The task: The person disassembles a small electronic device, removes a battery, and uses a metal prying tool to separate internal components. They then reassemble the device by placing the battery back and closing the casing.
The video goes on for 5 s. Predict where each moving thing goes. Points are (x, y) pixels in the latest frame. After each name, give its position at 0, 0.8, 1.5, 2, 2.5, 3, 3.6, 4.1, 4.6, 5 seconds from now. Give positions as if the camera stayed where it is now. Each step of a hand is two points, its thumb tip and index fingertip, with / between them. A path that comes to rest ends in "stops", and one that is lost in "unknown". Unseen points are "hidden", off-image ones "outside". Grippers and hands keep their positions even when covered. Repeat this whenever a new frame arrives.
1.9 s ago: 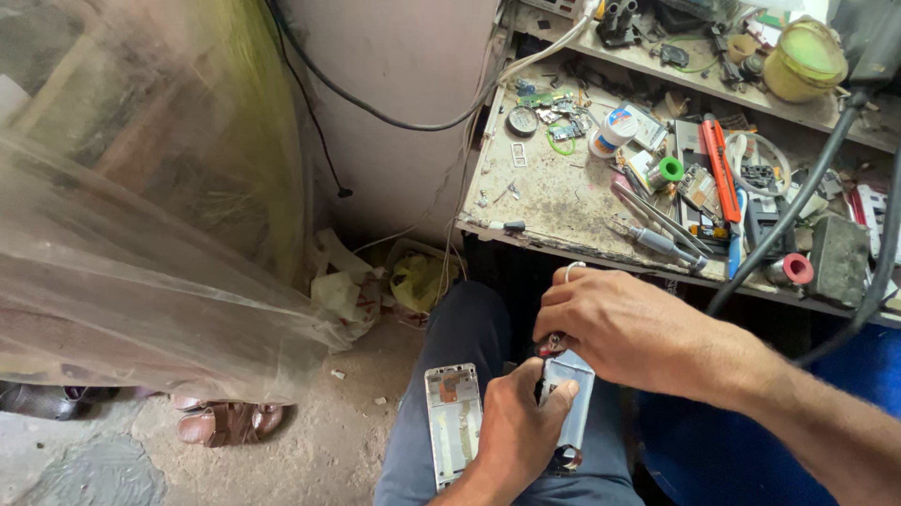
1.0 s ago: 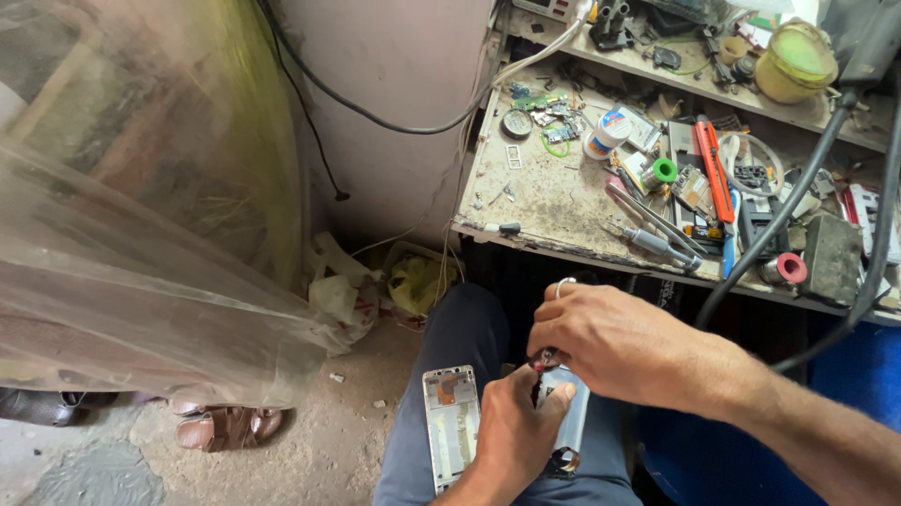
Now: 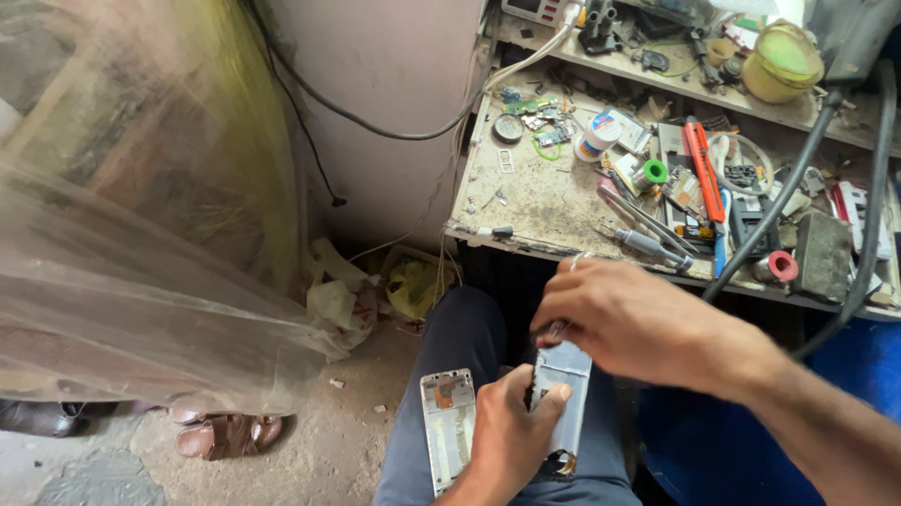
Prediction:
phone display assembly with silver metal back: (560, 402) (530, 391) (529, 394) (531, 393) (530, 393) (530, 394) (530, 394) (529, 395) (538, 384) (558, 332)
black and red glue bottle: (553, 333) (632, 343) (615, 347) (627, 341) (615, 345) (623, 339) (622, 340) (635, 336) (655, 338) (664, 316)
left hand: (565, 389)/(543, 401) (538, 384)/(537, 374) (538, 387)/(537, 377) (538, 387)/(538, 377) (539, 387)/(537, 377) (539, 386)/(537, 376) (538, 387)/(538, 377) (537, 388)/(536, 378) (546, 376)/(545, 364) (567, 318)/(562, 321)
right hand: (553, 341)/(537, 333) (615, 347)/(618, 327) (596, 349)/(604, 330) (608, 340)/(614, 320) (598, 349)/(602, 329) (604, 339)/(609, 320) (602, 342)/(604, 322) (619, 341)/(622, 322) (677, 334)/(667, 312) (685, 311)/(684, 286)

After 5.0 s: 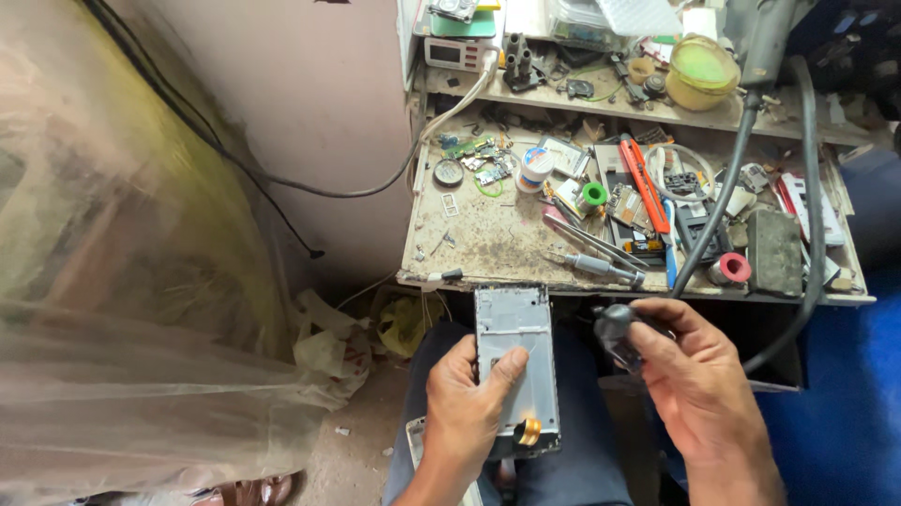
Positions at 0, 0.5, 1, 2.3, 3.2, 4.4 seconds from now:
phone display assembly with silver metal back: (517, 367) (515, 430) (517, 438) (517, 440) (491, 407) (415, 434)
black and red glue bottle: (621, 337) (582, 347) (574, 357) (572, 360) (677, 335) (566, 282)
left hand: (523, 353)/(521, 355) (521, 424)/(519, 412) (525, 433)/(520, 419) (524, 435)/(520, 421) (495, 400)/(496, 380) (414, 428)/(413, 407)
right hand: (639, 331)/(637, 305) (565, 356)/(553, 331) (557, 362)/(551, 337) (555, 363)/(547, 340) (699, 331)/(686, 302) (579, 285)/(584, 254)

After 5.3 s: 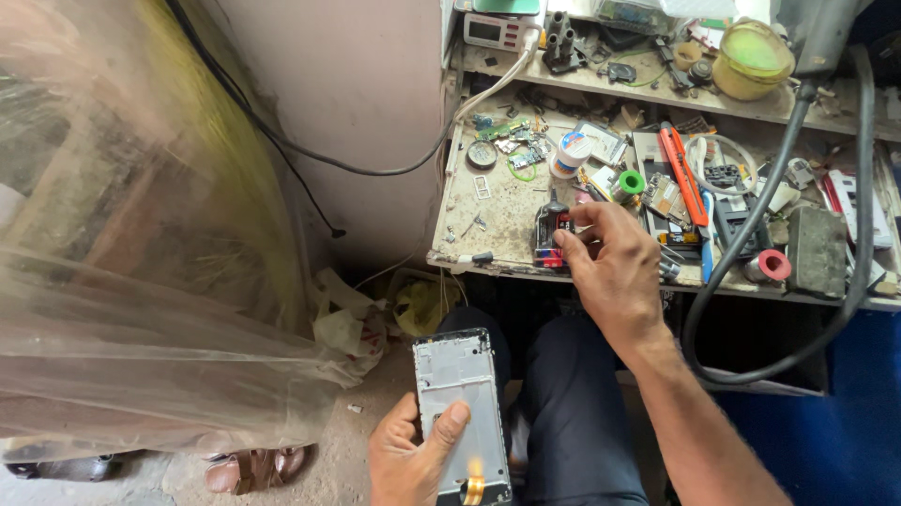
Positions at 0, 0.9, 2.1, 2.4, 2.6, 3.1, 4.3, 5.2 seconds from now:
phone display assembly with silver metal back: (460, 416) (483, 394) (499, 423) (500, 423) (502, 424) (507, 427) (501, 432) (496, 429)
left hand: (462, 407)/(462, 388) (489, 423)/(481, 383) (499, 457)/(493, 407) (498, 458)/(494, 407) (499, 458)/(497, 407) (504, 459)/(503, 409) (500, 465)/(500, 415) (497, 461)/(491, 408)
right hand: (561, 236)/(577, 216) (492, 408)/(485, 387) (492, 356)/(490, 341) (495, 359)/(494, 343) (500, 364)/(495, 347) (512, 361)/(504, 336) (538, 336)/(526, 329) (528, 404)/(526, 393)

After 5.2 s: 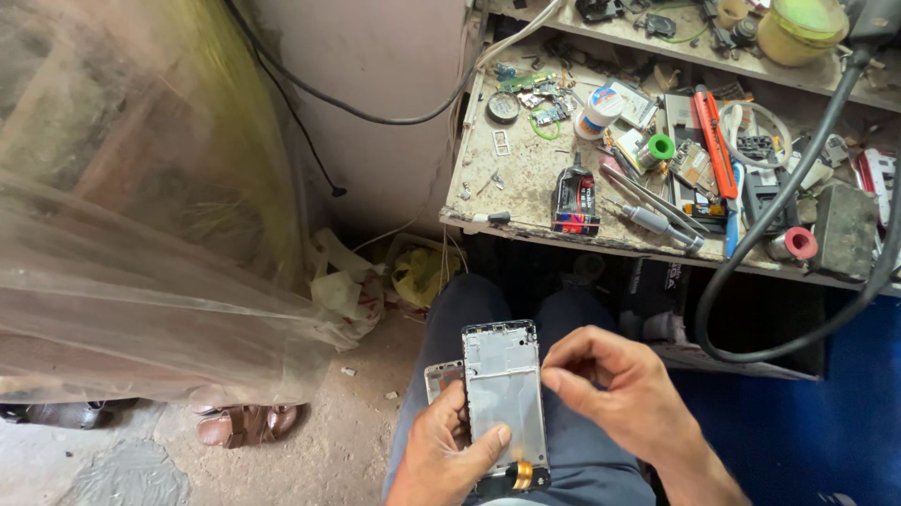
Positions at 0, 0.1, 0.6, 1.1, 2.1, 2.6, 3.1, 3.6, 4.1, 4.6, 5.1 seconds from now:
right hand: (542, 378)/(540, 367) (554, 364)/(544, 343) (562, 351)/(551, 341) (546, 340)/(540, 337) (539, 347)/(538, 336) (539, 342)/(538, 332) (540, 339)/(538, 330) (535, 334)/(541, 324) (523, 338)/(554, 324) (547, 321)/(551, 313) (533, 359)/(531, 340)

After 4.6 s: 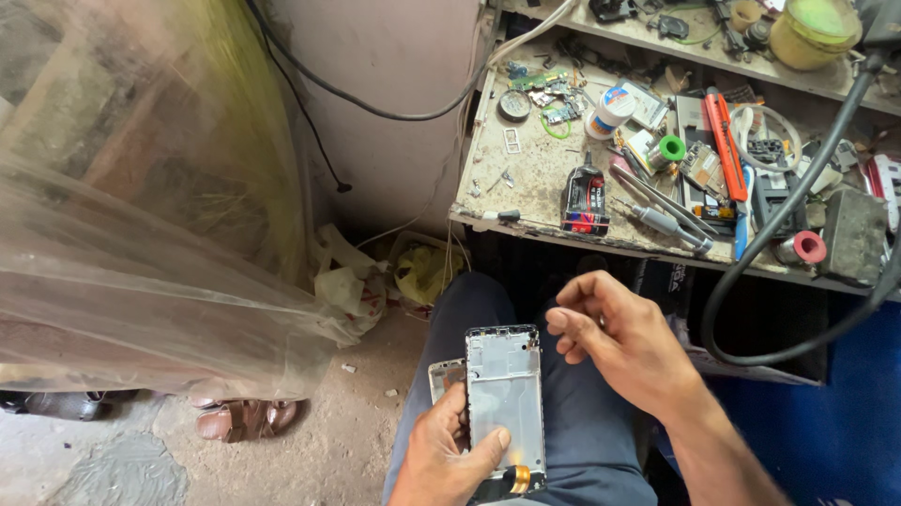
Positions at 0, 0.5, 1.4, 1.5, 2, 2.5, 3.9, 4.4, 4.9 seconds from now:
phone display assembly with silver metal back: (505, 406) (506, 405) (507, 405) (508, 407) (503, 407) (504, 416) (501, 463) (507, 469) (507, 468)
left hand: (503, 437)/(501, 385) (503, 438)/(502, 389) (503, 438)/(502, 387) (501, 440)/(499, 385) (502, 442)/(496, 384) (502, 451)/(491, 384) (500, 395)/(493, 375) (505, 412)/(501, 381) (495, 411)/(500, 383)
right hand: (556, 317)/(560, 310) (541, 355)/(539, 336) (545, 342)/(535, 322) (553, 338)/(536, 324) (535, 355)/(527, 326) (540, 361)/(527, 332) (518, 399)/(503, 378) (514, 399)/(507, 388) (526, 400)/(511, 388)

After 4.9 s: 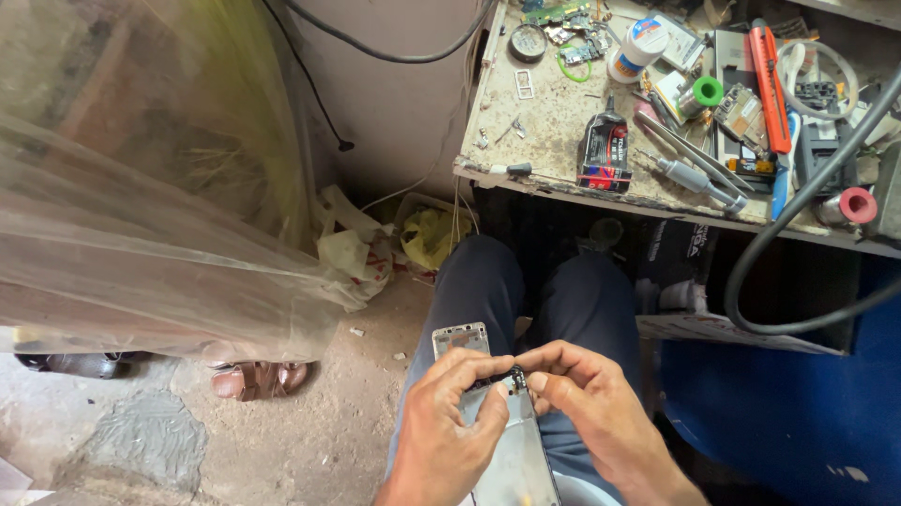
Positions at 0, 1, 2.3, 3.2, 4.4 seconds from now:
phone display assembly with silver metal back: (511, 450) (505, 450) (501, 395) (487, 385) (485, 347)
tiny metal phone part: (518, 126) (518, 126) (518, 126) hidden (494, 343)
left hand: (500, 392)/(505, 363) (499, 380)/(496, 360) (489, 422)/(469, 354) (467, 396)/(461, 352) (478, 359)/(471, 345)
right hand: (533, 379)/(517, 366) (506, 386)/(499, 367) (600, 283)/(600, 261) (529, 133)/(535, 129) (509, 343)/(514, 332)

